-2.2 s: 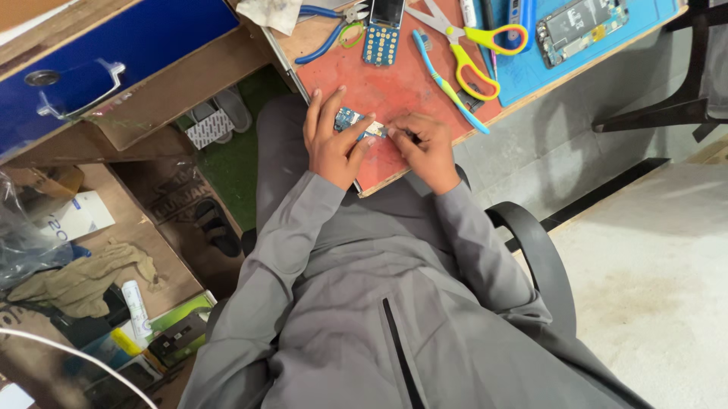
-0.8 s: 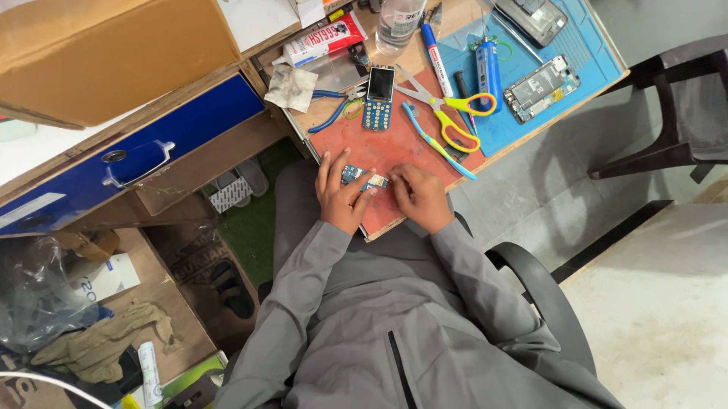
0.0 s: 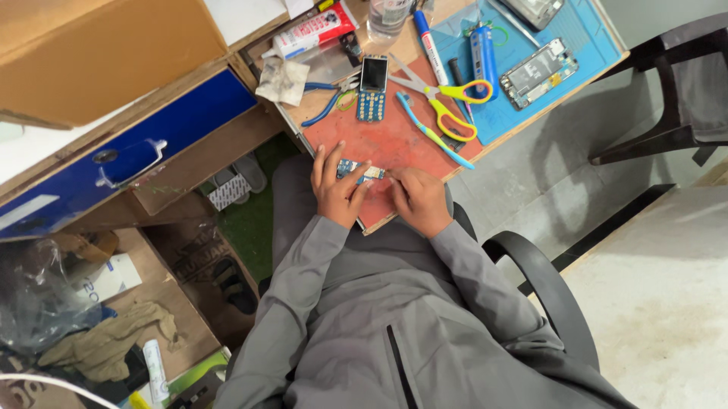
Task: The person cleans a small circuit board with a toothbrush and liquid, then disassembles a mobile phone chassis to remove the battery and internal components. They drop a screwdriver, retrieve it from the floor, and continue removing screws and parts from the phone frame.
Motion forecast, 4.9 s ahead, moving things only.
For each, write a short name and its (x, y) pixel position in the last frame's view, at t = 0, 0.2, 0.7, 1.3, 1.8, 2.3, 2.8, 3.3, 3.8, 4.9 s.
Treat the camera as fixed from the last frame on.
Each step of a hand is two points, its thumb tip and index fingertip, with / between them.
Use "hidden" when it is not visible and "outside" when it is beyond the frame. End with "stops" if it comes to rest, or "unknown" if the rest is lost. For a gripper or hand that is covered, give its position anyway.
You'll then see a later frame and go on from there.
small blue circuit board: (361, 170) (360, 171) (358, 173) (357, 172) (360, 173) (357, 170) (361, 167) (368, 159) (365, 145) (361, 155)
left hand: (369, 185)/(369, 165) (367, 184)/(368, 165) (367, 187)/(369, 167) (369, 185)/(368, 165) (367, 184)/(366, 165) (365, 181)/(366, 161) (369, 183)/(367, 164) (378, 168)/(375, 154) (378, 160)/(373, 142) (369, 168)/(365, 147)
right hand: (394, 181)/(392, 173) (396, 180)/(394, 170) (388, 188)/(386, 175) (388, 185)/(384, 175) (394, 175)/(393, 167) (379, 184)/(376, 177) (389, 165)/(390, 163) (396, 165)/(398, 166) (386, 162)/(387, 159) (387, 155)/(386, 150)

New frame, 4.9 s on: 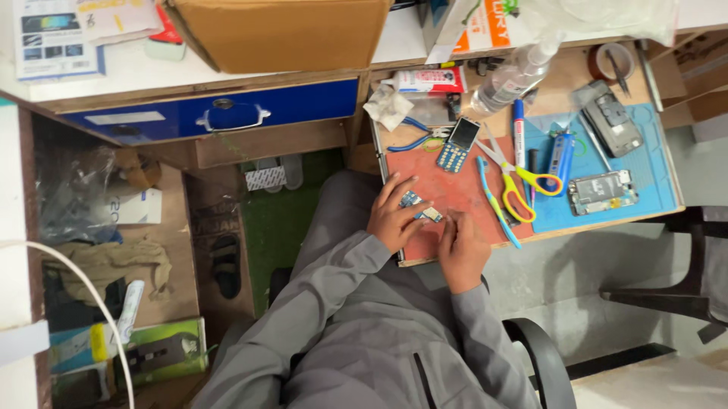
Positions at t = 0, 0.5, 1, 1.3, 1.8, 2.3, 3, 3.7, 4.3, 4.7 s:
small blue circuit board: (421, 208) (419, 210) (420, 211) (420, 213) (419, 211) (416, 213) (415, 214) stops
clear spray bottle: (511, 78) (511, 78) (511, 78) (511, 78) (511, 78) (511, 78) (511, 78) (511, 78) (542, 129) (562, 161)
left hand: (422, 222)/(429, 204) (422, 223)/(430, 207) (422, 227)/(430, 210) (423, 227)/(431, 210) (419, 226)/(430, 210) (419, 227)/(429, 211) (419, 228)/(428, 211) (414, 229)/(424, 213) (417, 234)/(417, 216) (410, 231)/(415, 205)
right hand: (448, 220)/(449, 215) (445, 224)/(447, 220) (444, 229)/(448, 227) (448, 228)/(449, 227) (443, 227)/(446, 226) (438, 229)/(440, 227) (445, 227)/(447, 224) (454, 214)/(458, 209) unknown

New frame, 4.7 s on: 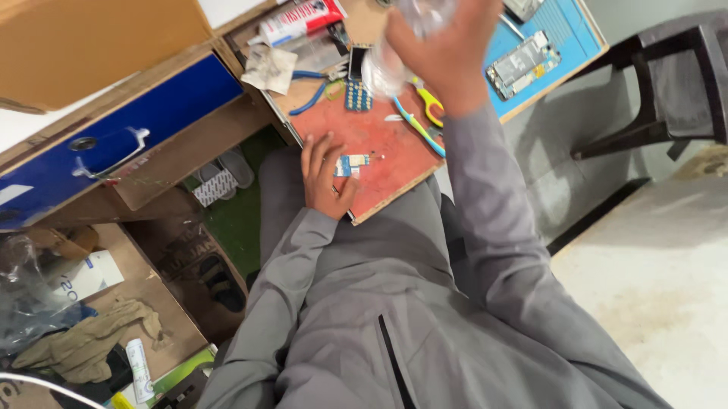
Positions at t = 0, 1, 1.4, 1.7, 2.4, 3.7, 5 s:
clear spray bottle: (404, 43) (391, 238) (401, 233) (407, 230) (406, 230) (407, 230) (398, 220)
right hand: (409, 34)/outside (372, 236)/(371, 195) (379, 226)/(383, 183) (387, 223)/(400, 178) (388, 223)/(400, 177) (389, 224)/(398, 180) (380, 223)/(392, 185)

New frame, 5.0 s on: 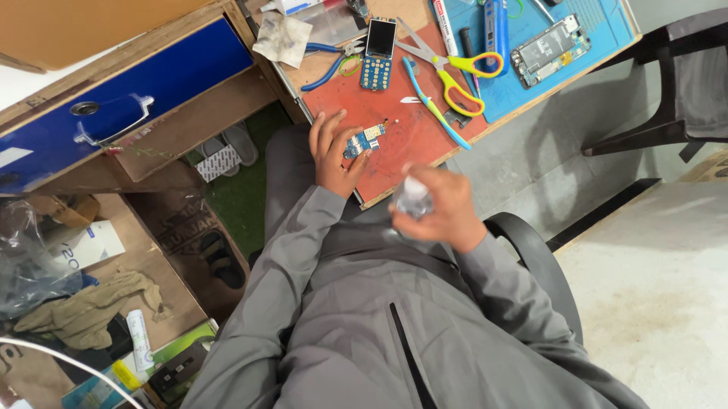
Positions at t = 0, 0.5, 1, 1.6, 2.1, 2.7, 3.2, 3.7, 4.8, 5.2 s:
small blue circuit board: (364, 141) (367, 139) (366, 141) (369, 140) (368, 141) (368, 141) (368, 142) (368, 140) (372, 142) (380, 156)
blue and green toothbrush: (433, 107) (433, 107) (433, 107) (433, 107) (433, 107) (433, 107) (433, 107) (433, 107) (425, 165) (422, 154)
clear spray bottle: (412, 204) (413, 105) (415, 2) stops
small silver scalpel blade: (411, 100) (411, 100) (411, 100) (411, 100) (411, 99) (410, 99) (409, 101) (409, 97) (428, 102) (428, 102)
left hand: (366, 153)/(360, 132) (368, 153)/(363, 132) (367, 154)/(362, 133) (369, 154)/(365, 132) (368, 152)/(363, 132) (368, 154)/(364, 133) (369, 154)/(365, 133) (369, 153)/(364, 132) (380, 145)/(382, 121) (366, 124)/(393, 138)

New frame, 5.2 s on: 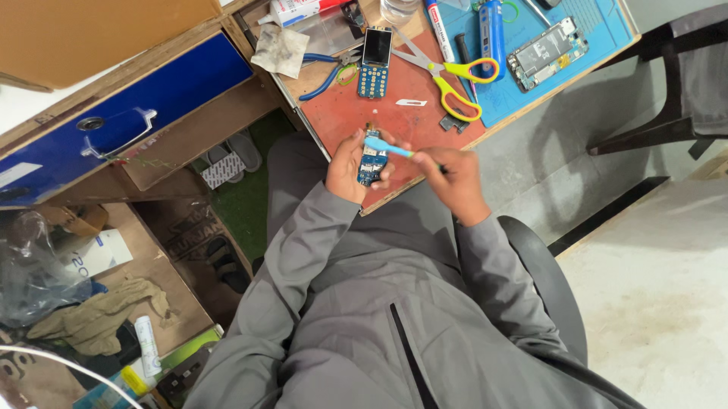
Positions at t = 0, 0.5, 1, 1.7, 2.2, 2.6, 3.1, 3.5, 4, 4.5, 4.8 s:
small blue circuit board: (372, 159) (359, 134) (348, 118) (354, 152) (355, 156) (332, 147) (354, 163) (348, 160) (354, 158) (358, 175) (354, 181)
blue and green toothbrush: (412, 155) (394, 179) (392, 184) (390, 175) (385, 182) (379, 187) (384, 187) (390, 177) (403, 169) (416, 168) (421, 166)
left hand: (356, 130)/(384, 141) (330, 109)/(359, 107) (321, 91)/(361, 97) (320, 112)/(359, 126) (321, 120)/(362, 135) (300, 114)/(345, 128) (330, 131)/(363, 144) (322, 131)/(367, 148) (321, 128)/(376, 142) (331, 143)/(376, 168) (318, 144)/(375, 174)
right hand: (413, 159)/(413, 161) (394, 184)/(399, 187) (390, 179)/(395, 188) (378, 180)/(381, 186) (372, 185)/(380, 197) (372, 187)/(377, 191) (371, 189)/(377, 194) (377, 183)/(383, 179) (391, 178)/(396, 171) (398, 177)/(402, 178) (406, 176)/(408, 176)

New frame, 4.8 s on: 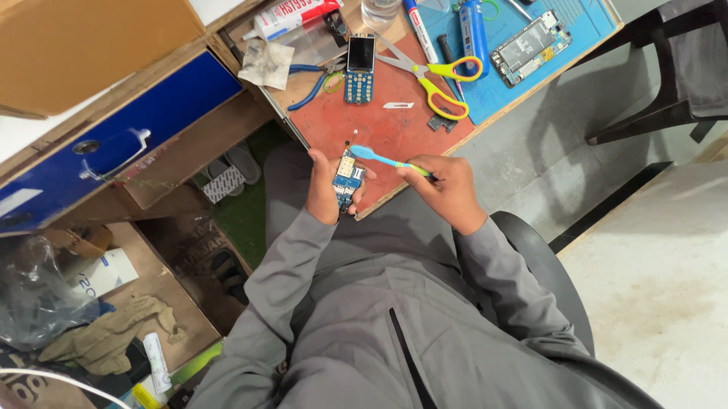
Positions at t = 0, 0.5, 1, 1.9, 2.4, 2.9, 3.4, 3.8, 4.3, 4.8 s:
small blue circuit board: (347, 183) (366, 157) (376, 137) (369, 128) (366, 132) (371, 134) (368, 137) (367, 136) (350, 8) outside
blue and green toothbrush: (406, 166) (447, 146) (414, 165) (396, 165) (392, 170) (394, 172) (397, 148) (409, 153) (406, 162) (399, 150)
blue keypad phone board with screen: (359, 69) (359, 69) (359, 69) (359, 69) (359, 69) (359, 69) (359, 69) (359, 69) (359, 69) (337, 31)
left hand: (307, 149)/(368, 174) (358, 155)/(362, 136) (365, 164)/(359, 145) (370, 156)/(363, 111) (368, 159)/(356, 107) (373, 163)/(360, 115) (369, 162)/(359, 113) (366, 163)/(355, 106) (359, 63)/outside (337, 55)/outside
right hand: (399, 174)/(402, 174) (448, 151)/(443, 160) (416, 184)/(408, 162) (400, 181)/(399, 154) (396, 182)/(392, 159) (398, 180)/(393, 153) (399, 158)/(395, 136) (412, 165)/(409, 143) (408, 170)/(405, 150) (410, 173)/(399, 141)

